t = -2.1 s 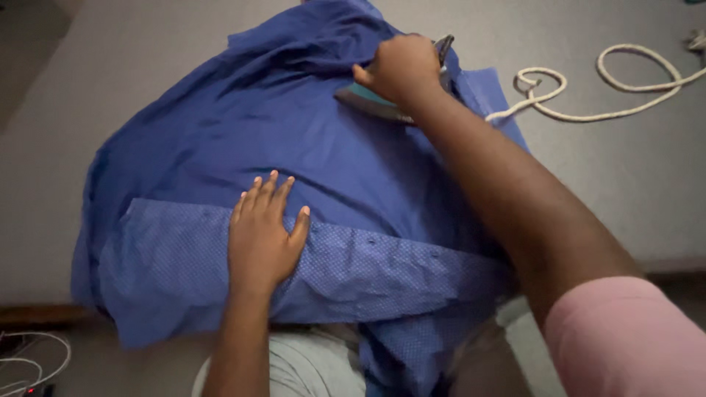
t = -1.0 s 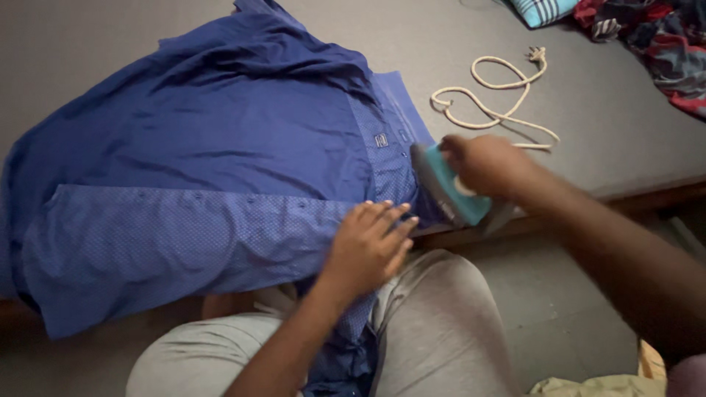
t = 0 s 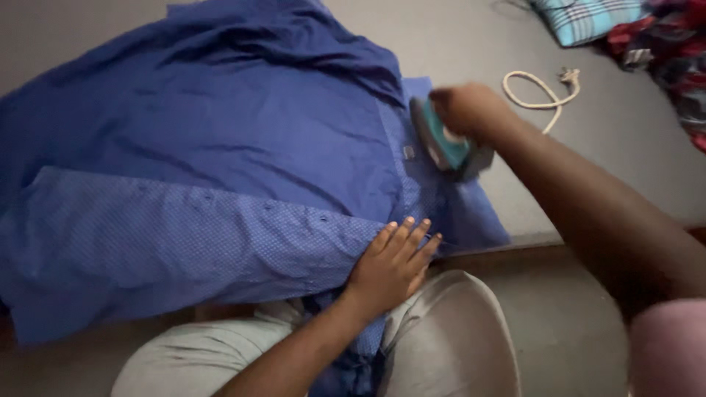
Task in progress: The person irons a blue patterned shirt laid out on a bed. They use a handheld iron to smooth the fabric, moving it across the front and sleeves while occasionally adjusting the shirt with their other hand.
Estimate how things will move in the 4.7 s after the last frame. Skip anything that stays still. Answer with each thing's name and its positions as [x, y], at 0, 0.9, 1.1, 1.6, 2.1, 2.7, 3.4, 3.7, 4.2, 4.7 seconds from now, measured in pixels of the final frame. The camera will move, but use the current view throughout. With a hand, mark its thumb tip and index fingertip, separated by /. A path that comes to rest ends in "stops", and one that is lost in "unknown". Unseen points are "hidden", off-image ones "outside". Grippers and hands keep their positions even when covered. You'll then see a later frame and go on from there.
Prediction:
teal clothes iron: [450, 139] [439, 114] [431, 99] [475, 192] [486, 215] [449, 144] [452, 146] [485, 230] [480, 219] [425, 114]
left hand: [424, 267]/[434, 234] [425, 269]/[437, 235] [425, 267]/[435, 234] [427, 269]/[438, 235] [437, 215]/[435, 180] [434, 219]/[427, 182] [432, 220]/[425, 180] [430, 219]/[425, 179] [429, 219]/[425, 181] [428, 223]/[428, 175]
right hand: [435, 106]/[431, 98] [426, 83]/[425, 74] [416, 67]/[418, 57] [462, 173]/[457, 145] [475, 198]/[476, 169] [439, 123]/[436, 99] [442, 127]/[437, 101] [479, 215]/[472, 182] [473, 203]/[470, 169] [419, 93]/[418, 73]

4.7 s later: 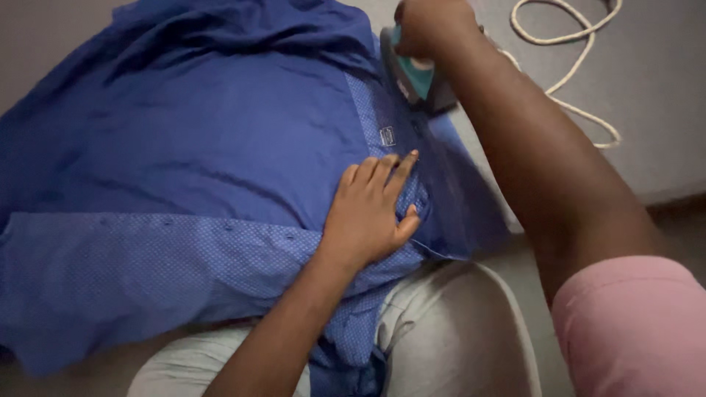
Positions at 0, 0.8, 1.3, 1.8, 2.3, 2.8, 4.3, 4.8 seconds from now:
teal clothes iron: [417, 73] [422, 89] [484, 242] [445, 115] [424, 71] [443, 170] [319, 176] [331, 189]
left hand: [414, 210]/[410, 154] [415, 210]/[409, 167] [419, 209]/[407, 164] [348, 242]/[336, 218] [292, 219]/[276, 193] [311, 216]/[265, 174] [207, 201]/[112, 168] [214, 199]/[198, 181]
right hand: [406, 49]/[404, 24] [414, 70]/[409, 38] [476, 238]/[481, 197] [432, 90]/[430, 64] [411, 48]/[411, 19] [428, 172]/[432, 110] [303, 197]/[291, 152] [308, 203]/[303, 163]

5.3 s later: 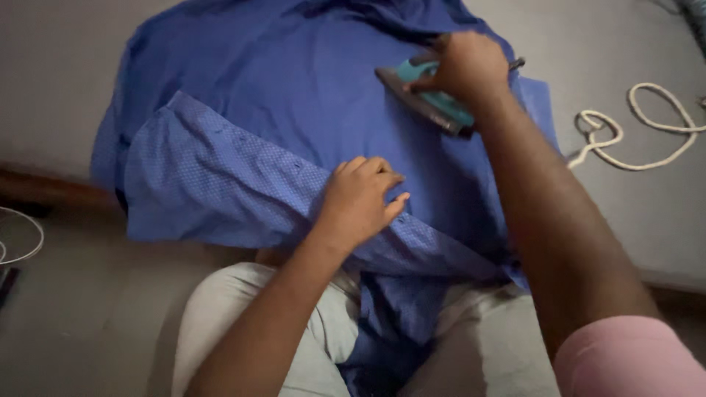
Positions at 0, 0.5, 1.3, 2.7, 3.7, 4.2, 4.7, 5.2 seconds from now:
teal clothes iron: [435, 95] [430, 65] [449, 143] [440, 188] [420, 66] [446, 161] [379, 77] [368, 39]
blue patterned shirt: [325, 143] [325, 143] [325, 143] [325, 143] [325, 143] [325, 143] [304, 136] [311, 130]
left hand: [406, 198]/[402, 180] [399, 188]/[395, 182] [327, 119]/[327, 110] [350, 128]/[350, 122] [381, 167]/[359, 129] [370, 173]/[328, 129] [361, 158]/[351, 162] [363, 162]/[351, 166]
right hand: [410, 91]/[441, 55] [408, 62]/[431, 27] [422, 146]/[442, 112] [417, 197]/[428, 166] [397, 59]/[418, 28] [423, 169]/[435, 137] [353, 76]/[372, 42] [343, 33]/outside

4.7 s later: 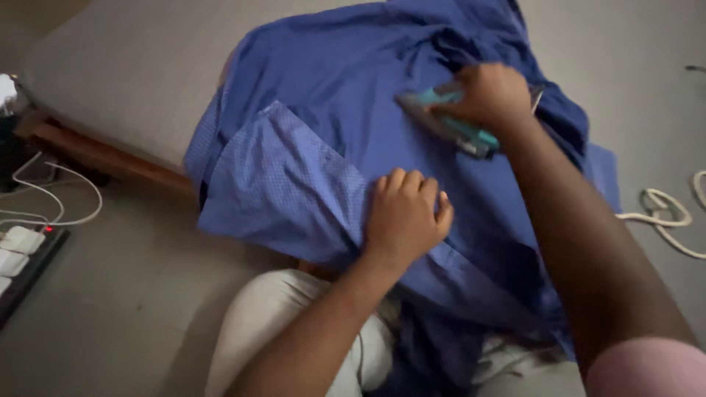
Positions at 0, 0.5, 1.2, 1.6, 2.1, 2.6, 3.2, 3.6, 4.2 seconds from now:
teal clothes iron: [457, 119] [447, 81] [508, 219] [503, 120] [507, 97] [529, 198] [527, 151] [521, 112] [545, 229]
blue patterned shirt: [397, 165] [403, 161] [409, 167] [398, 167] [391, 158] [397, 178] [382, 171] [381, 170] [394, 183]
left hand: [443, 196]/[431, 198] [443, 200]/[427, 201] [443, 201]/[433, 204] [441, 208]/[431, 204] [435, 203]/[425, 198] [437, 206]/[426, 202] [441, 205]/[428, 201] [439, 200]/[424, 197] [439, 212]/[434, 187]
right hand: [433, 113]/[456, 85] [426, 71]/[448, 42] [481, 214]/[501, 190] [475, 107]/[508, 92] [483, 80]/[514, 65] [509, 174]/[530, 159] [513, 119]/[523, 105] [506, 85]/[518, 71] [523, 218]/[517, 180]

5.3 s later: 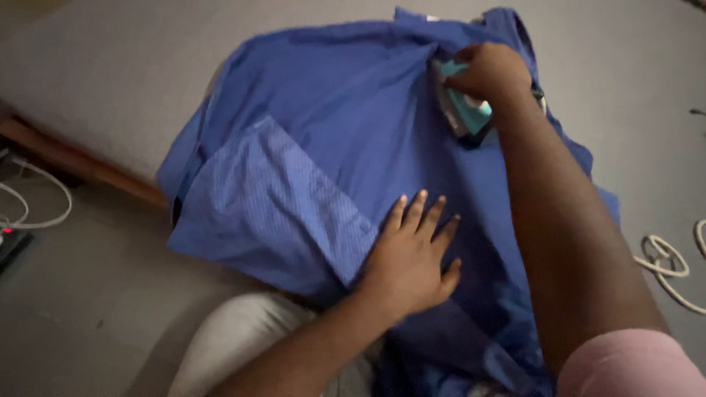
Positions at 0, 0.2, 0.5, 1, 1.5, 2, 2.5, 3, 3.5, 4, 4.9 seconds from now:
teal clothes iron: [463, 101] [469, 132] [510, 217] [527, 228] [520, 134] [531, 165] [548, 269] [486, 143] [485, 128] [532, 230] [527, 218]
left hand: [456, 262]/[451, 213] [456, 268]/[453, 217] [462, 268]/[457, 220] [461, 271]/[457, 224] [456, 269]/[451, 219] [457, 265]/[454, 216] [463, 271]/[456, 219] [469, 285]/[447, 218] [474, 290]/[451, 221] [481, 176]/[467, 151] [432, 77]/[433, 53]
right hand: [446, 89]/[455, 63] [452, 115]/[460, 87] [486, 198]/[494, 162] [506, 209]/[516, 175] [503, 115]/[516, 93] [514, 147]/[523, 120] [524, 246]/[530, 207] [469, 130]/[479, 99] [469, 119]/[476, 87] [515, 221]/[517, 179] [506, 197]/[509, 169]

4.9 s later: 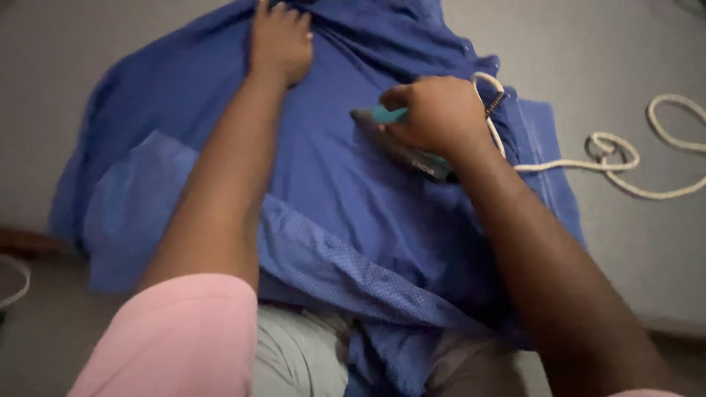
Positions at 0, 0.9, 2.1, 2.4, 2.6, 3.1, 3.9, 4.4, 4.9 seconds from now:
teal clothes iron: [413, 141] [396, 170] [305, 44] [340, 95] [368, 150] [390, 159] [383, 103] [387, 99] [391, 99]
blue patterned shirt: [314, 171] [300, 166] [300, 166] [300, 166] [300, 166] [300, 166] [315, 163] [294, 162] [301, 163]
left hand: [312, 34]/[306, 9] [329, 243]/[305, 213] [339, 218]/[321, 190] [328, 226]/[310, 193] [322, 229]/[304, 196] [306, 214]/[262, 184] [254, 46]/[243, 18] [180, 4]/outside [317, 42]/[315, 18]
right hand: [384, 128]/[382, 100] [376, 180]/[377, 143] [282, 51]/[281, 24] [327, 112]/[315, 86] [357, 169]/[342, 141] [370, 172]/[360, 144] [341, 105]/[347, 76] [339, 95]/[349, 64] [345, 96]/[355, 67]

